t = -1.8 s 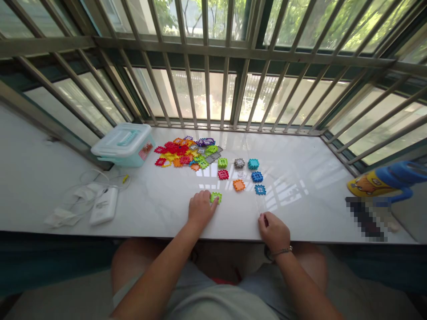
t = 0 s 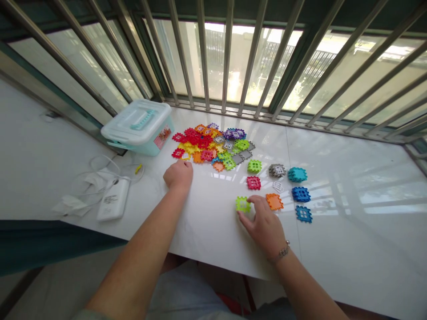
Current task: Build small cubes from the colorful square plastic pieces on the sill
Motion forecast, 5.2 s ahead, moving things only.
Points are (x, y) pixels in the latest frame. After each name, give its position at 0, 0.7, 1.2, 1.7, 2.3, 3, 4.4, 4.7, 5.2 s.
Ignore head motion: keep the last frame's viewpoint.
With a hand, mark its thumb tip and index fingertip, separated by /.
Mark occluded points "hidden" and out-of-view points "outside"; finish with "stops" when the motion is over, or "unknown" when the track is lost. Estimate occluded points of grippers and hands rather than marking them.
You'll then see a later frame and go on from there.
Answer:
lime green square window piece: (243, 204) (255, 164) stops
lime green square piece: (229, 164) (229, 164) (229, 164) (227, 161) (224, 157) (223, 205) (229, 196) (227, 197) (223, 199)
solid gray square piece: (238, 159) (238, 159) (238, 159) (238, 159) (229, 180) (214, 215) (214, 208) stops
right hand: (243, 209)/(247, 200) (251, 168)/(258, 160) (253, 168)/(259, 160) (227, 175)/(225, 162) (224, 164)/(223, 163) (221, 201)/(221, 201) (230, 200)/(225, 197) (225, 200)/(225, 192) (224, 201)/(224, 192)

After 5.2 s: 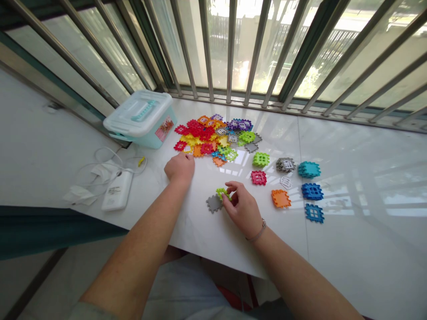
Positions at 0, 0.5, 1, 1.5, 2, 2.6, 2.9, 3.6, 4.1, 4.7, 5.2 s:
lime green square piece: (223, 194) (220, 211) (226, 219) stops
solid gray square piece: (214, 204) (214, 204) (214, 203) (214, 204) (214, 207) (213, 210) (214, 208) (215, 208) (219, 188) (225, 180) (224, 179)
right hand: (225, 196)/(225, 187) (217, 205)/(218, 206) (215, 206)/(219, 196) (217, 208)/(220, 198) (214, 213)/(219, 198) (214, 219)/(217, 203) (217, 214)/(221, 203) (222, 213)/(220, 205) (217, 215)/(222, 189) (218, 211)/(224, 187) (218, 210)/(223, 193)

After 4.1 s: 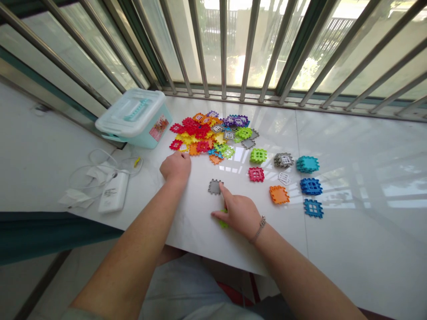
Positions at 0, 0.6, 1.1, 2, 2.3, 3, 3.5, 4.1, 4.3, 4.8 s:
lime green square piece: (224, 219) (224, 219) (224, 219) (215, 214) stops
solid gray square piece: (216, 187) (222, 178) stops
right hand: (215, 214)/(220, 188) (215, 209)/(221, 185) (215, 208)/(220, 191) (207, 216)/(211, 216) (211, 212)/(209, 212) stops

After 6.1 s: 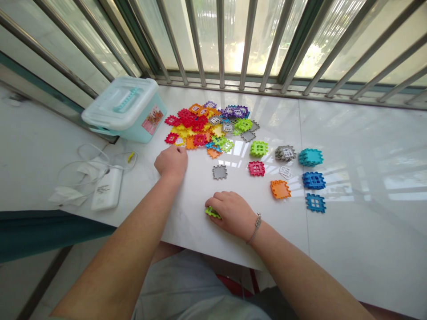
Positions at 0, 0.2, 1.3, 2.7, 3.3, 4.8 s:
lime green square piece: (213, 212) (213, 213) (212, 212) (213, 212) (213, 208) (215, 200)
right hand: (211, 215)/(209, 209) (211, 215)/(209, 209) (210, 215)/(209, 209) (211, 215)/(209, 209) (208, 209)/(209, 207) (206, 209)/(209, 192)

